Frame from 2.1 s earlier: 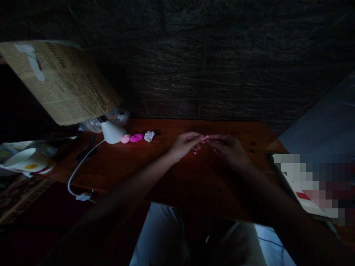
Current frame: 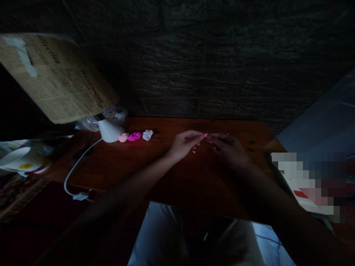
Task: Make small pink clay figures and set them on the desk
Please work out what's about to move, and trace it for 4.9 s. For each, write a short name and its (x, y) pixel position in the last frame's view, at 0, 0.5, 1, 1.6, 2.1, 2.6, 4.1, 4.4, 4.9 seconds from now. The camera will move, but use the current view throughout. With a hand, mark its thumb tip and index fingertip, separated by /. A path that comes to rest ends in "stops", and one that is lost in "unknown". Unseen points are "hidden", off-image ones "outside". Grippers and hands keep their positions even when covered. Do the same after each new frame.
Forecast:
right hand: (205, 137)/(203, 139) (204, 139)/(202, 139) (204, 139)/(201, 139) (203, 138)/(203, 141) (205, 136)/(203, 141) (206, 136)/(203, 140) (206, 139)/(204, 141) (203, 140)/(201, 143) (201, 141)/(202, 147)

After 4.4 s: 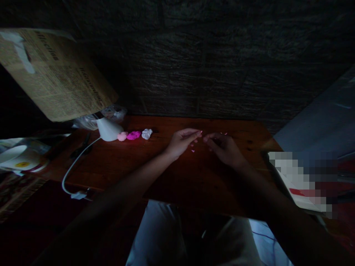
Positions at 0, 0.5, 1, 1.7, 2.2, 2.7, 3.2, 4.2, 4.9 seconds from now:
right hand: (202, 139)/(201, 142) (200, 140)/(201, 146) (206, 136)/(204, 136) (205, 137)/(210, 133) (203, 138)/(214, 141) (207, 138)/(210, 134) (207, 138)/(207, 132) (207, 137)/(206, 135) (204, 137)/(204, 138)

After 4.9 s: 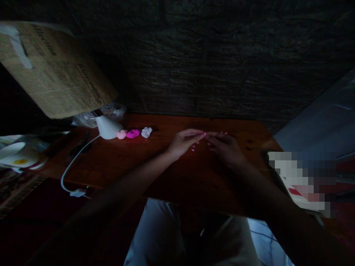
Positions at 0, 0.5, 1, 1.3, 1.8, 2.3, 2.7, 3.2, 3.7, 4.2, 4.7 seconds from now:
right hand: (204, 136)/(204, 137) (205, 136)/(205, 134) (205, 135)/(206, 134) (204, 136)/(205, 137) (206, 135)/(206, 134) (206, 136)/(209, 131) (206, 137)/(208, 137) (206, 137)/(208, 132) (206, 137)/(206, 133) (207, 137)/(207, 131) (206, 140)/(204, 135)

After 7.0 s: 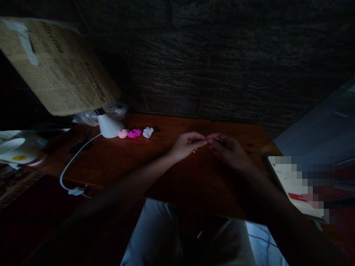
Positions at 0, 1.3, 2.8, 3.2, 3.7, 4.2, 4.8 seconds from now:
small pink clay piece: (194, 151) (194, 151) (194, 151) (194, 152) (202, 144) (205, 142) (206, 140)
left hand: (209, 143)/(206, 141) (209, 140)/(209, 139) (199, 148)/(199, 145) (195, 154)/(196, 153) (203, 148)/(204, 146) (206, 146)/(205, 141) (207, 145)/(207, 136)
right hand: (207, 141)/(203, 140) (208, 141)/(205, 135) (209, 143)/(207, 140) (203, 155)/(200, 156) (203, 148)/(201, 152) (204, 144)/(203, 145) (207, 143)/(206, 138)

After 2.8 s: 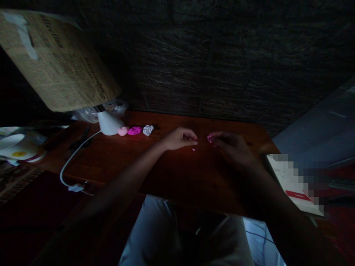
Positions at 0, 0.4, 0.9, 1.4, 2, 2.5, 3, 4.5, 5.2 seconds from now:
small pink clay piece: (194, 149) (194, 150) (202, 142) (205, 140) (206, 138) (209, 139) (210, 142) (206, 139) (207, 140)
left hand: (199, 145)/(199, 143) (195, 152)/(196, 151) (203, 146)/(204, 143) (206, 143)/(205, 139) (207, 143)/(207, 134) (208, 141)/(210, 131) (208, 139)/(208, 129) (207, 141)/(203, 134) (207, 142)/(208, 132)
right hand: (209, 140)/(207, 138) (203, 153)/(200, 154) (203, 146)/(201, 149) (204, 141)/(203, 143) (207, 141)/(206, 135) (208, 139)/(208, 133) (208, 138)/(209, 133) (205, 141)/(205, 135) (205, 142)/(206, 134)

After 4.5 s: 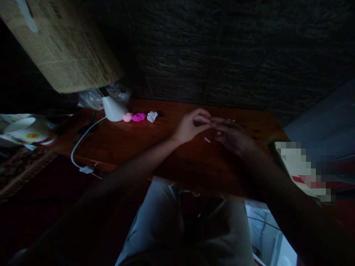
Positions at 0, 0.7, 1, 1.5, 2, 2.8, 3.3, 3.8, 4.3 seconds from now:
left hand: (213, 126)/(209, 119) (212, 127)/(214, 117) (212, 128)/(215, 118) (211, 128)/(215, 117) (213, 129)/(215, 118) (212, 126)/(214, 115) (212, 123)/(214, 115) (212, 122)/(214, 114) (212, 121)/(206, 107)
right hand: (210, 126)/(211, 120) (210, 127)/(212, 119) (211, 127)/(212, 119) (211, 127)/(213, 120) (212, 127)/(219, 123) (213, 126)/(213, 119) stops

